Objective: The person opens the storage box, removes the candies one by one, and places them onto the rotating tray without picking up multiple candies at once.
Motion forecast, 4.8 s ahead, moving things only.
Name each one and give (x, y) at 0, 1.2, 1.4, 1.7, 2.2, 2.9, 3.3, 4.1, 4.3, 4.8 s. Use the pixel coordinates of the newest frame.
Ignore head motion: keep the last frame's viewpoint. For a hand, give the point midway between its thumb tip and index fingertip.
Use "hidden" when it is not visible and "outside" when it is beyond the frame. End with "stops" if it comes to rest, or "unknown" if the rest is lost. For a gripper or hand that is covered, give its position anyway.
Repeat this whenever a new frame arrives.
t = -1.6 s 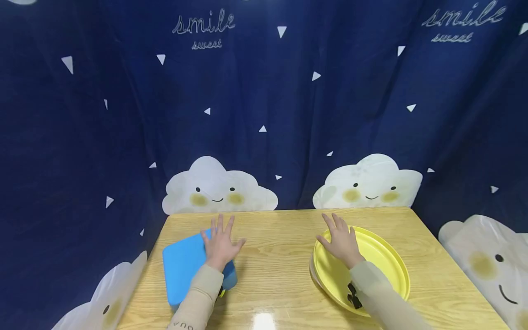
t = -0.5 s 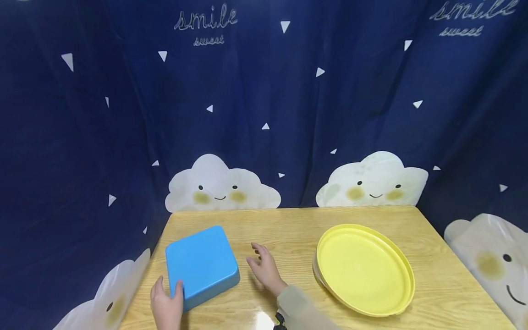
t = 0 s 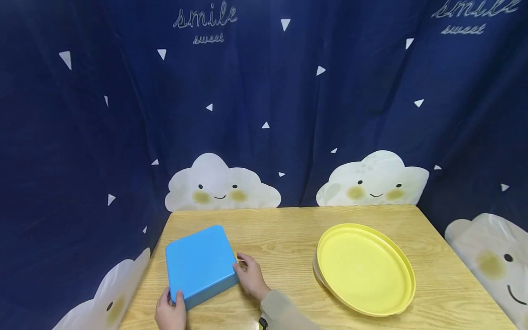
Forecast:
blue square box lid: (200, 260) (202, 259) (206, 259) (213, 259) (225, 259) (247, 259) (261, 261) (272, 264) stops
blue storage box base: (204, 270) (205, 270) (209, 269) (215, 269) (227, 269) (248, 269) (262, 270) (272, 273) (274, 274) (276, 275)
left hand: (174, 292) (175, 294) (179, 293) (186, 290) (197, 287) (219, 282) (233, 281) (244, 285) stops
right hand: (237, 258) (237, 260) (241, 260) (247, 262) (258, 264) (281, 270) (295, 274) (307, 280) (309, 281) (311, 282)

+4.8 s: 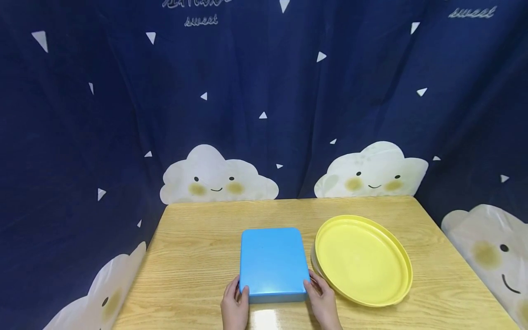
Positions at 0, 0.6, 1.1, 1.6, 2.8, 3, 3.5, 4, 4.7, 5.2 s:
left hand: (245, 281) (243, 271) (243, 248) (246, 245) (245, 245) (245, 245) (245, 244) (245, 243) (243, 245) (235, 250)
right hand: (309, 275) (309, 264) (303, 243) (300, 240) (303, 242) (303, 241) (303, 240) (304, 238) (305, 240) (298, 244)

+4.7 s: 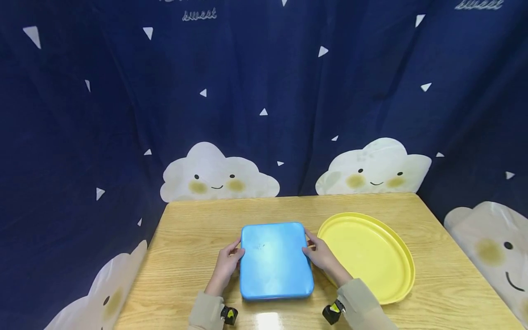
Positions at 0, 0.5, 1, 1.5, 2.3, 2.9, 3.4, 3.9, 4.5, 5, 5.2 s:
blue square box lid: (276, 258) (267, 262) (243, 262) (219, 261) (200, 266) stops
left hand: (244, 244) (236, 248) (213, 256) (190, 259) (176, 265) (178, 265) (181, 264) unknown
right hand: (306, 238) (299, 243) (277, 246) (253, 245) (228, 250) (224, 257) (226, 259) (225, 259) (217, 255) (244, 244) (256, 245)

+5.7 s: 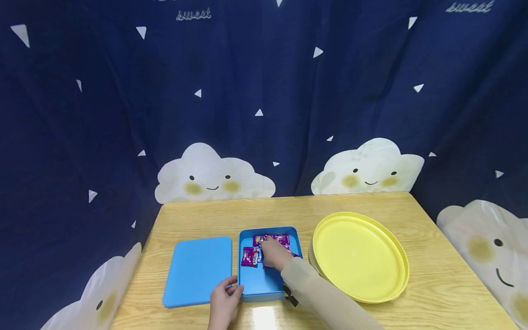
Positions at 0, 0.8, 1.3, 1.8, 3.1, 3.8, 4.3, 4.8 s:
purple wrapped candy: hidden hidden (266, 252) (278, 229) (353, 227) (355, 229) stops
right hand: (264, 253) (266, 256) (265, 256) (281, 232) (354, 230) (357, 232) (354, 223) (322, 201)

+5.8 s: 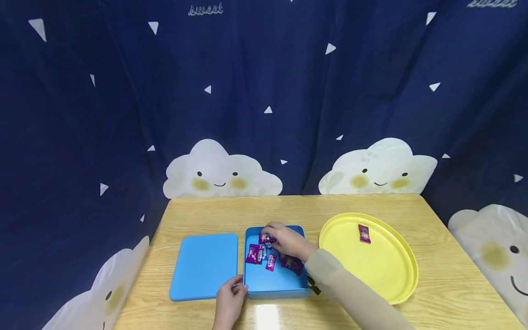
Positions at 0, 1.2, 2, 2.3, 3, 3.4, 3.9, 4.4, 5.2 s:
small pink and white wrapped candy: (271, 262) (268, 264) (265, 259) (267, 242) (320, 206) (340, 215) (348, 227) (348, 230) hidden
right hand: (269, 239) (269, 266) (267, 261) (269, 243) (321, 207) (342, 216) (351, 229) (351, 232) (349, 226)

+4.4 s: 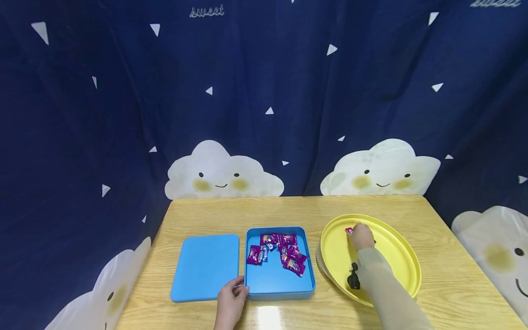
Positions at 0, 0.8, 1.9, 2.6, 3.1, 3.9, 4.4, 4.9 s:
purple wrapped candy: (256, 255) (256, 255) (256, 255) (256, 255) (254, 256) (254, 256) (253, 253) (255, 243)
right hand: (353, 234) (351, 227) (275, 217) (254, 246) (252, 258) (252, 259) (252, 255) (254, 245)

